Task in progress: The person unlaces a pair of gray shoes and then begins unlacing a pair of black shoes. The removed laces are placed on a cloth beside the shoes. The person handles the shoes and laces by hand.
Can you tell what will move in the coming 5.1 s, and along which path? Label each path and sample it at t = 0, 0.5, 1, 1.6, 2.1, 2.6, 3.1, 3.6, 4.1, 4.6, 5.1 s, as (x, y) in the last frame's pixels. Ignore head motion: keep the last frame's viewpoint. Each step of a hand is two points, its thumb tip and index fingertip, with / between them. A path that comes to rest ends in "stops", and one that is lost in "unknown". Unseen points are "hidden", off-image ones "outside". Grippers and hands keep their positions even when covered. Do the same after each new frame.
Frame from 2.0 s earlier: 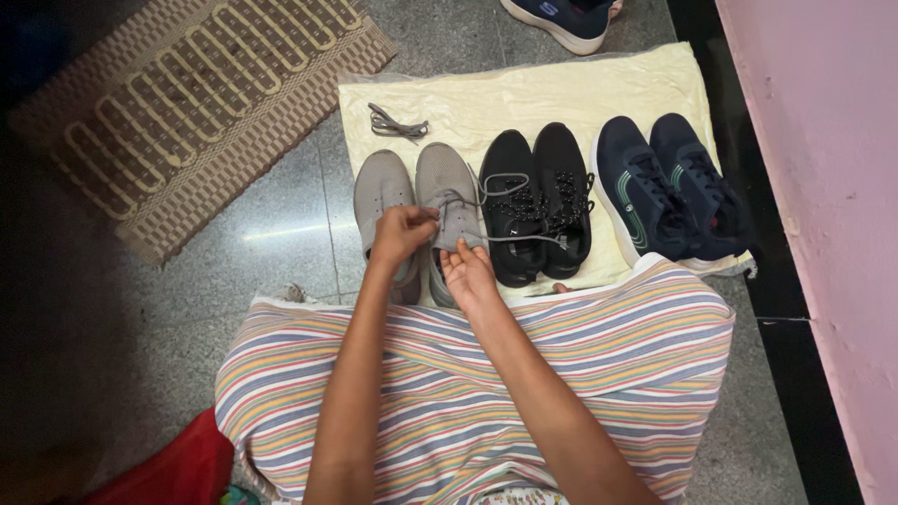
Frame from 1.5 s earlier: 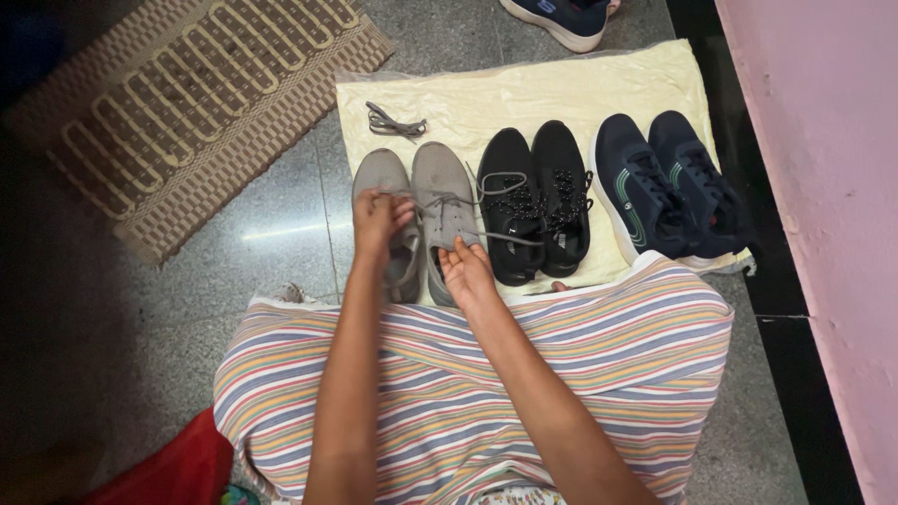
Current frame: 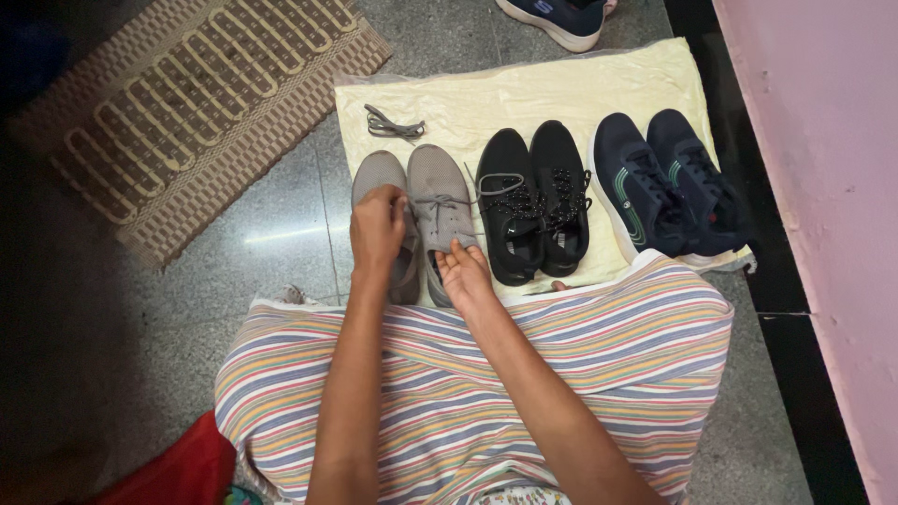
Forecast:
gray shoelace: (438, 202) (435, 201) (436, 205) (451, 201) (436, 191) (396, 203) (417, 218) (428, 211) (438, 212) (452, 205) (450, 202)
left hand: (402, 198)/(400, 196) (352, 172)/(364, 171) (397, 193)/(399, 213) (441, 209)/(437, 193) (419, 187)/(422, 193) (323, 172)/(319, 164) (387, 200)/(384, 197) (458, 233)/(447, 229) (534, 295)/(516, 286) (440, 197)/(443, 183) (441, 185)/(437, 185)
right hand: (455, 241)/(457, 239) (455, 239)/(455, 237) (455, 241)/(456, 237) (450, 243)/(451, 241) (451, 242)/(453, 243) (451, 243)/(453, 242) (451, 241)/(453, 239) (450, 239)/(452, 238) (476, 258)/(460, 245) (451, 243)/(454, 244) (452, 242)/(450, 238)

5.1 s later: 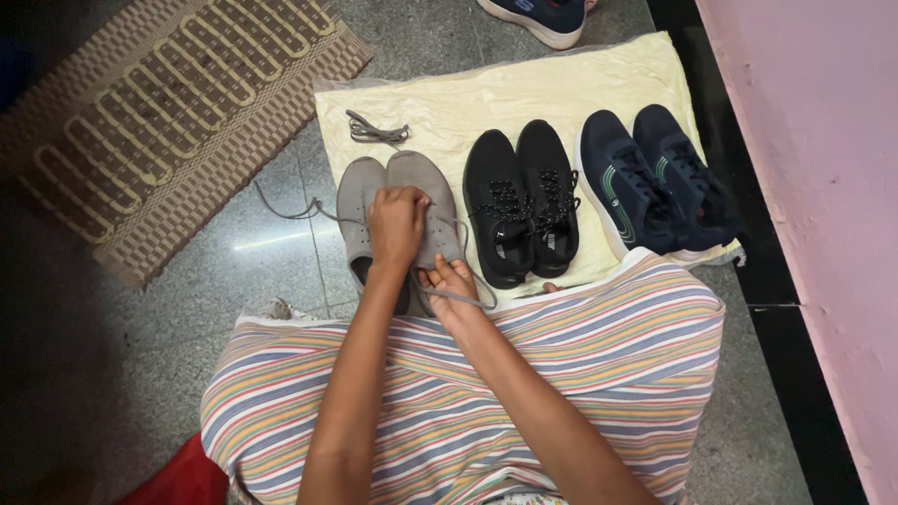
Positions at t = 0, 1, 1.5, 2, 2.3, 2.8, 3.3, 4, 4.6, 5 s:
gray shoelace: (435, 216) (414, 207) (420, 208) (422, 216) (404, 203) (414, 219) (423, 221) (456, 224) (441, 205) (438, 206)
left hand: (425, 200)/(421, 200) (385, 186)/(391, 189) (404, 192)/(405, 178) (419, 198)/(414, 197) (374, 171)/(381, 174) (380, 206)/(379, 203) (413, 250)/(417, 259) (449, 263)/(442, 264) (436, 246)/(434, 249) (438, 235)/(441, 234)
right hand: (440, 255)/(437, 251) (436, 259)/(443, 263) (439, 259)/(445, 260) (437, 261)/(439, 263) (435, 262)/(439, 264) (442, 260)/(446, 256) (454, 270)/(447, 254) (541, 288)/(537, 289) (445, 200)/(447, 190) (439, 208)/(441, 198)

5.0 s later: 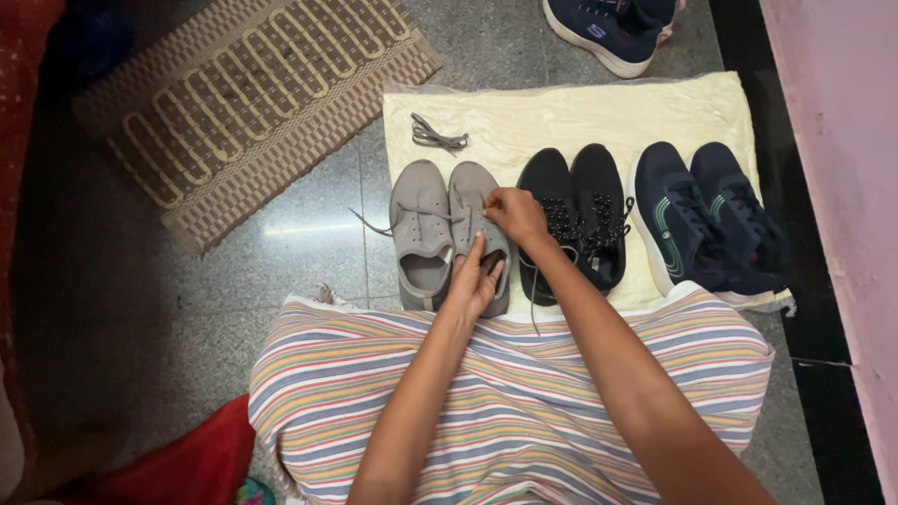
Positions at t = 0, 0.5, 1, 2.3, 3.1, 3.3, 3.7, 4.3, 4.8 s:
gray shoelace: (485, 212) (492, 206) (499, 190) (492, 204) (509, 191) (493, 200) (493, 204) (521, 192) (501, 196)
right hand: (486, 214)/(488, 205) (495, 202)/(494, 200) (499, 190)/(508, 173) (493, 209)/(495, 205) (520, 194)/(514, 184) (489, 209)/(489, 201) (492, 212)/(496, 205) (526, 197)/(530, 189) (495, 208)/(491, 194)

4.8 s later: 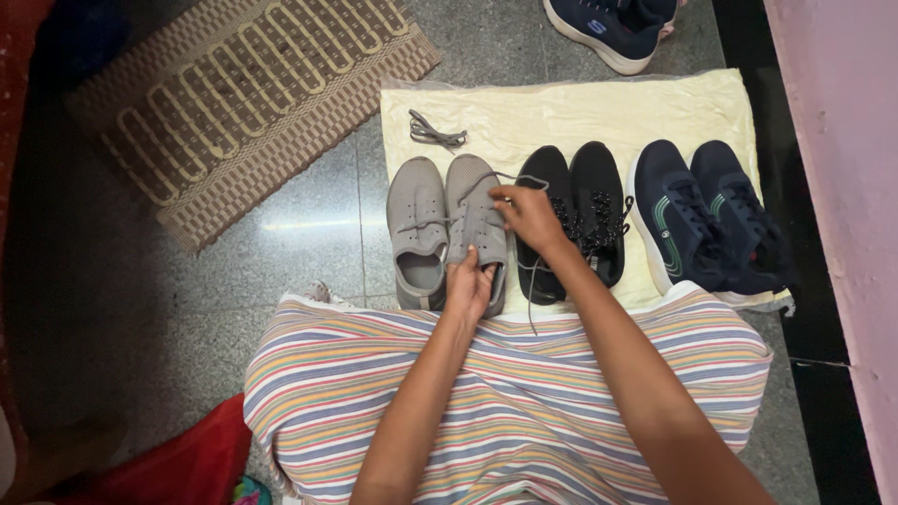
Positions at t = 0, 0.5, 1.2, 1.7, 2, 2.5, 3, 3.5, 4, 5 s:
gray shoelace: (502, 194) (495, 199) (515, 192) (534, 187) (507, 195) (519, 191) (532, 187) (494, 174) (482, 170) (467, 185)
right hand: (496, 206)/(492, 192) (488, 213)/(492, 204) (514, 199)/(517, 192) (540, 191)/(543, 176) (500, 212)/(498, 199) (517, 197)/(521, 193) (534, 193)/(533, 173) (463, 198)/(463, 191) (451, 201)/(458, 195) (465, 197)/(461, 188)

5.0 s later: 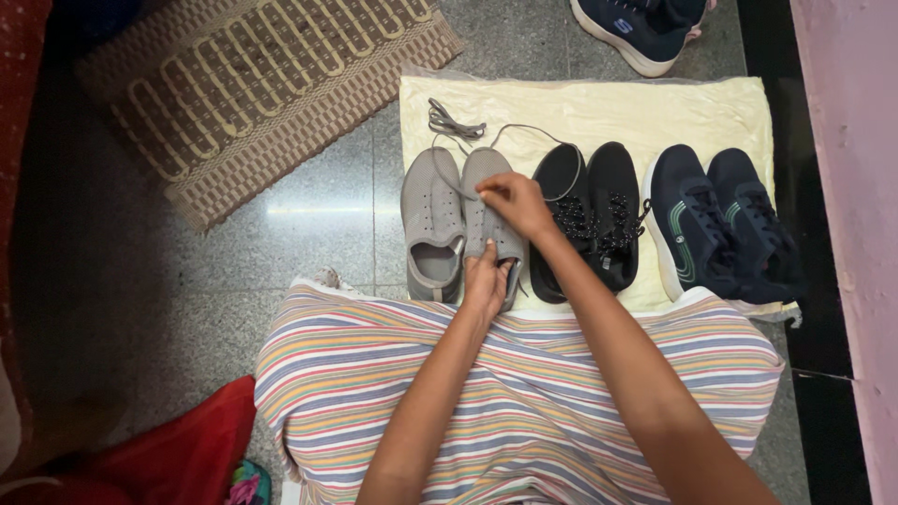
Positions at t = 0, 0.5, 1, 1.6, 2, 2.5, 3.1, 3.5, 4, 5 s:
gray shoelace: (484, 182) (477, 185) (475, 185) (490, 193) (489, 198) (480, 197) (467, 195) (461, 195) (460, 192) (469, 199)
left hand: (491, 240)/(496, 232) (492, 239)/(500, 233) (492, 239)/(500, 230) (497, 242)/(504, 239) (471, 238)/(478, 232) (460, 218)/(454, 207) (442, 196)/(447, 197) (429, 192)/(438, 192) (415, 190)/(425, 188) (465, 220)/(458, 202)
right hand: (482, 194)/(478, 185) (475, 205)/(476, 200) (469, 203)/(468, 196) (479, 235)/(471, 226) (506, 266)/(498, 251) (473, 284)/(475, 279) (517, 240)/(515, 227) (501, 238)/(507, 236) (521, 244)/(523, 245) (509, 257)/(512, 251)

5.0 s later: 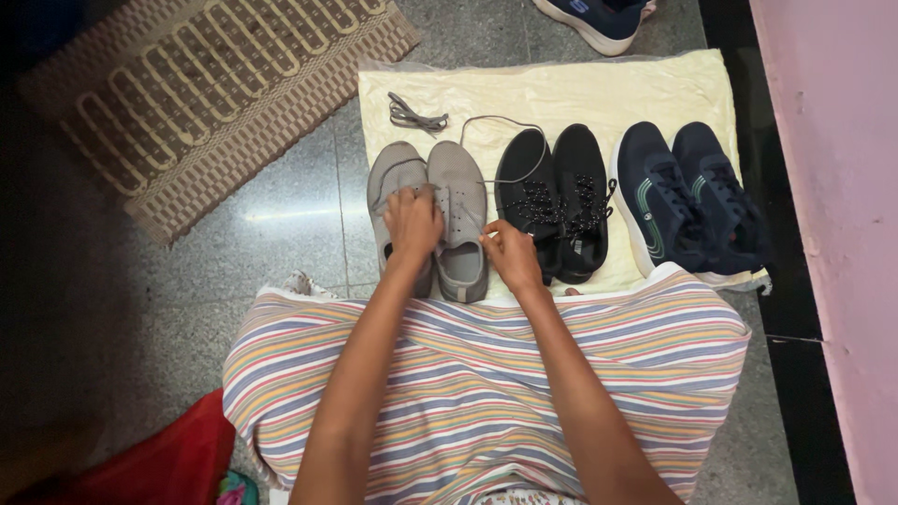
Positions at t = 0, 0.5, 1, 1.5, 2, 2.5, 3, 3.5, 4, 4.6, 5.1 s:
gray shoelace: (439, 184) (434, 180) (416, 163) (429, 182) (421, 176) (383, 152) (389, 153) (469, 154) (445, 177) (460, 211) (457, 184)
left hand: (437, 205)/(429, 188) (427, 181)/(431, 182) (381, 163)/(388, 155) (433, 191)/(427, 182) (407, 172)/(408, 174) (351, 157)/(354, 154) (388, 163)/(398, 155) (376, 155)/(393, 152) (425, 166)/(449, 181) (466, 238)/(471, 222) (437, 205)/(440, 190)
right hand: (482, 238)/(486, 232) (454, 257)/(461, 245) (460, 261)/(464, 247) (460, 266)/(457, 254) (456, 264)/(456, 237) (455, 265)/(463, 225) (484, 216)/(474, 208) (502, 185)/(499, 184) (464, 206)/(453, 195) (467, 244)/(460, 187) (491, 178)/(482, 170)

